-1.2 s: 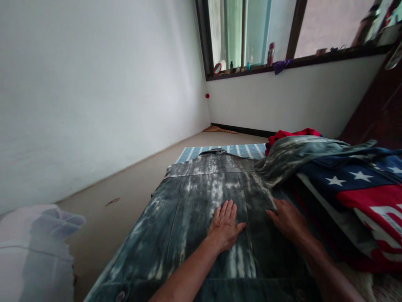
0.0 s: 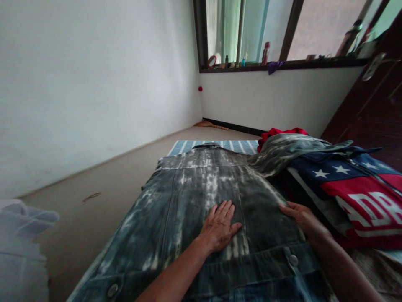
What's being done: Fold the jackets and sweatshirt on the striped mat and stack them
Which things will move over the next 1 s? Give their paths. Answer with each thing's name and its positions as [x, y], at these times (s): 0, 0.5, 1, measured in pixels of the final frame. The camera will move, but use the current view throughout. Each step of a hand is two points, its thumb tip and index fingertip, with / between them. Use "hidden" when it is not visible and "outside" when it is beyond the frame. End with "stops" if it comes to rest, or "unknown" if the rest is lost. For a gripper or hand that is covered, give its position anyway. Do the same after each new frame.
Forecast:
left hand: [241, 226]/[235, 207] [243, 233]/[236, 209] [251, 221]/[240, 201]
right hand: [276, 208]/[273, 209] [277, 217]/[277, 220] [278, 219]/[277, 224]

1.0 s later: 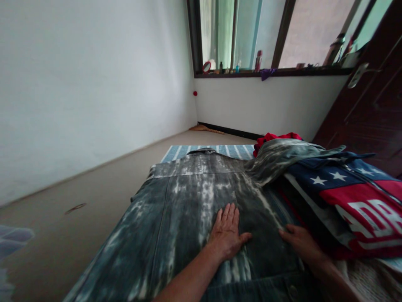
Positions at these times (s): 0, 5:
gray tie-dye denim jacket: [202, 218] [184, 222]
left hand: [252, 233]/[238, 210] [213, 202]/[215, 203]
right hand: [279, 230]/[278, 235] [210, 301]/[216, 287]

